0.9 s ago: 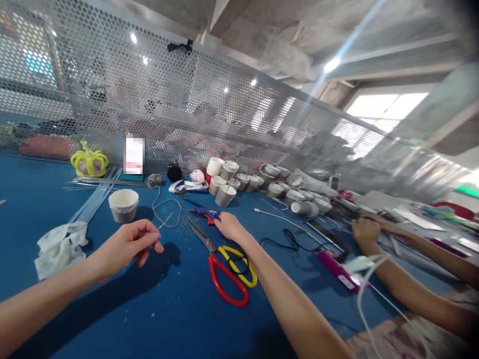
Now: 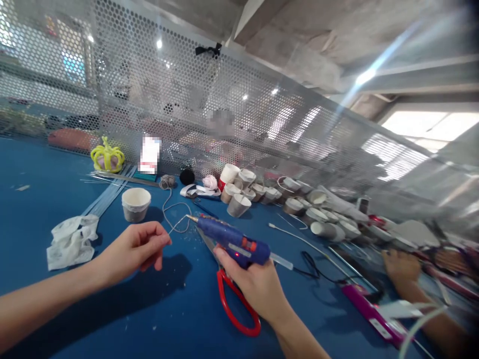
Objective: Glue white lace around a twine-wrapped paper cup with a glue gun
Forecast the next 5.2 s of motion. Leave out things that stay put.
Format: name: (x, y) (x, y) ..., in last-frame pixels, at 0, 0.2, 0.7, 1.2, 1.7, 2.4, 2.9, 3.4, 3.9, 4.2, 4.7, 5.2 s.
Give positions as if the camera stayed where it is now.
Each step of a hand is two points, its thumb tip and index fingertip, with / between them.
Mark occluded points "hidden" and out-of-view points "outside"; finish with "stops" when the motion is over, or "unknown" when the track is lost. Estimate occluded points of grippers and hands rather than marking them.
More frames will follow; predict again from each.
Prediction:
blue hot glue gun: (235, 242) (231, 243) (231, 245) (230, 248) (230, 248) (230, 249) (228, 250) (233, 247) (240, 225) (262, 202) (231, 219) (221, 210)
right hand: (218, 250)/(215, 255) (216, 251)/(214, 253) (217, 250)/(211, 251) (217, 256)/(209, 255) (220, 248)/(214, 258) (218, 251)/(212, 258) (218, 250)/(211, 260) (217, 252)/(212, 253) (229, 235)/(224, 235) (257, 204)/(260, 218) (230, 220)/(233, 233) (222, 219)/(222, 216)

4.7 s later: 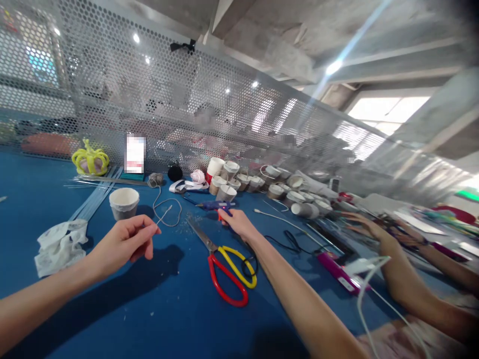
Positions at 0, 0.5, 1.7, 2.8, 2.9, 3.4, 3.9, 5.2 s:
blue hot glue gun: (218, 207) (209, 201) (219, 217) stops
thin silver wire: (158, 222) (158, 224) (160, 228) (156, 222) (158, 224) (143, 208) (157, 226) (168, 261)
grey twine: (155, 201) (155, 201) (155, 201) (155, 201) (155, 201) (154, 201) (147, 207) (156, 209)
left hand: (160, 225)/(158, 236) (160, 227)/(158, 238) (162, 230)/(158, 241) (162, 222)/(159, 235) (163, 223)/(160, 235) (157, 213)/(151, 216) (174, 243)/(160, 242) (178, 252)/(180, 263)
right hand: (217, 209)/(220, 220) (211, 209)/(211, 207) (234, 235)/(233, 228) (165, 204)/(163, 201) (155, 201)/(155, 197) (167, 196)/(163, 192) (168, 234)/(168, 226) (176, 233)/(175, 238)

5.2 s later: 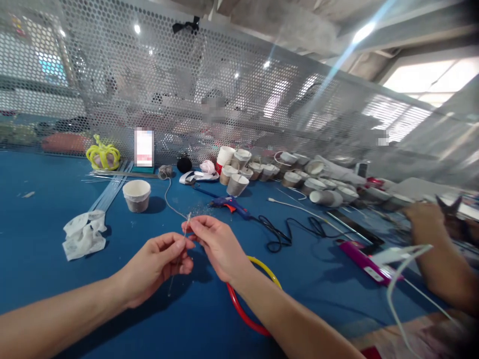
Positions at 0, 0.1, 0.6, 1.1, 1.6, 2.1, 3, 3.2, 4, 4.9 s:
thin silver wire: (181, 247) (183, 251) (188, 255) (183, 233) (180, 237) (179, 236) (180, 239) (183, 231) (182, 236) (181, 239)
left hand: (191, 238)/(192, 249) (192, 241)/(193, 248) (198, 250)/(198, 257) (181, 240)/(186, 222) (177, 228)/(171, 234) (175, 224)/(171, 232) (169, 225)/(169, 230) (170, 227)/(168, 232) (169, 230)/(170, 236) (171, 231)/(169, 239)
right hand: (188, 220)/(187, 226) (186, 223)/(185, 230) (180, 228)/(180, 237) (184, 231)/(188, 242) (182, 234)/(185, 242) (182, 238)/(181, 240) (185, 239)/(180, 247) (188, 233)/(184, 239) (188, 238)/(184, 245) (186, 241)/(184, 248)

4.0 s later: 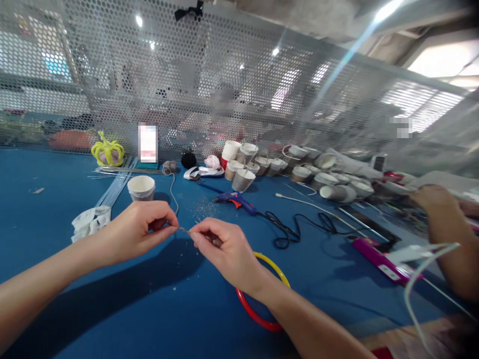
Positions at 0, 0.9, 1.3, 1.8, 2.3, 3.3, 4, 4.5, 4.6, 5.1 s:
thin silver wire: (187, 231) (186, 235) (188, 230) (187, 238) (189, 230) (186, 240) (183, 246) (189, 234) (188, 238) (189, 230)
left hand: (174, 225)/(175, 232) (176, 227)/(174, 234) (177, 229)/(177, 238) (174, 227)/(175, 236) (180, 227)/(177, 238) (182, 232)/(174, 243) (180, 233)/(173, 243) (180, 238)/(182, 247) (180, 234)/(180, 244) (181, 239)/(181, 250)
right hand: (193, 233)/(189, 241) (191, 236)/(189, 244) (193, 231)/(190, 236) (195, 239)/(189, 248) (194, 230)/(191, 237) (190, 240)/(188, 247) (192, 247)/(189, 257) (196, 234)/(190, 243) (194, 241)/(188, 249) (196, 231)/(192, 238)

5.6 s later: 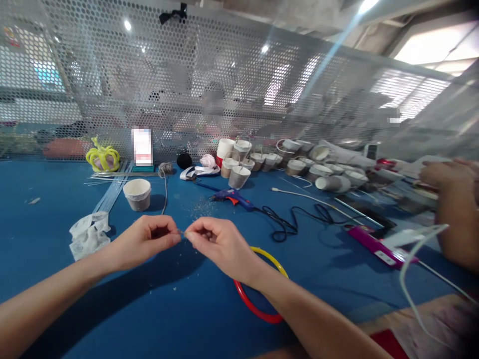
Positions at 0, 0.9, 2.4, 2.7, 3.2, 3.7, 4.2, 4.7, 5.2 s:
thin silver wire: (184, 234) (185, 233) (184, 240) (180, 246) (184, 238) (185, 230) (178, 249) (185, 232) (180, 239)
grey twine: (166, 194) (166, 195) (163, 195) (162, 195) (160, 196) (158, 195) stops
left hand: (180, 236)/(173, 247) (178, 240)/(179, 250) (177, 237)/(180, 247) (179, 241)/(170, 248) (177, 239)/(179, 250) (184, 240)/(177, 249) (177, 238)/(171, 247) (178, 240)/(181, 251) (178, 229)/(175, 236)
right hand: (189, 234)/(186, 242) (193, 235)/(189, 243) (191, 240)/(188, 249) (184, 245)/(184, 253) (191, 238)/(187, 247) (189, 231)/(188, 238) (185, 249)/(184, 260) (192, 233)/(190, 241) (183, 241)/(184, 246)

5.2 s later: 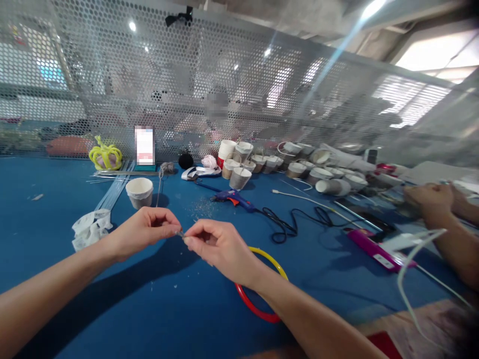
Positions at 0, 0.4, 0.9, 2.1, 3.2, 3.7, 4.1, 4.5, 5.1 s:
thin silver wire: (183, 236) (189, 223) (188, 228) (181, 245) (200, 265) (186, 293) (165, 291) (170, 280) (167, 291)
grey twine: (159, 192) (161, 193) (158, 195) (158, 194) (162, 195) (165, 199) stops
left hand: (181, 228)/(178, 234) (182, 225)/(186, 225) (180, 233)/(184, 236) (179, 234)/(177, 243) (190, 225)/(183, 235) (194, 247)/(191, 255) (191, 242)/(181, 249) (193, 246)/(184, 253) (192, 248)/(184, 254)
right hand: (186, 239)/(187, 244) (190, 225)/(193, 228) (193, 229)/(192, 235) (186, 246)/(186, 254) (188, 232)/(187, 216) (186, 235)/(187, 237) (193, 220)/(183, 232) (188, 223)/(191, 231) (184, 228)/(191, 238)

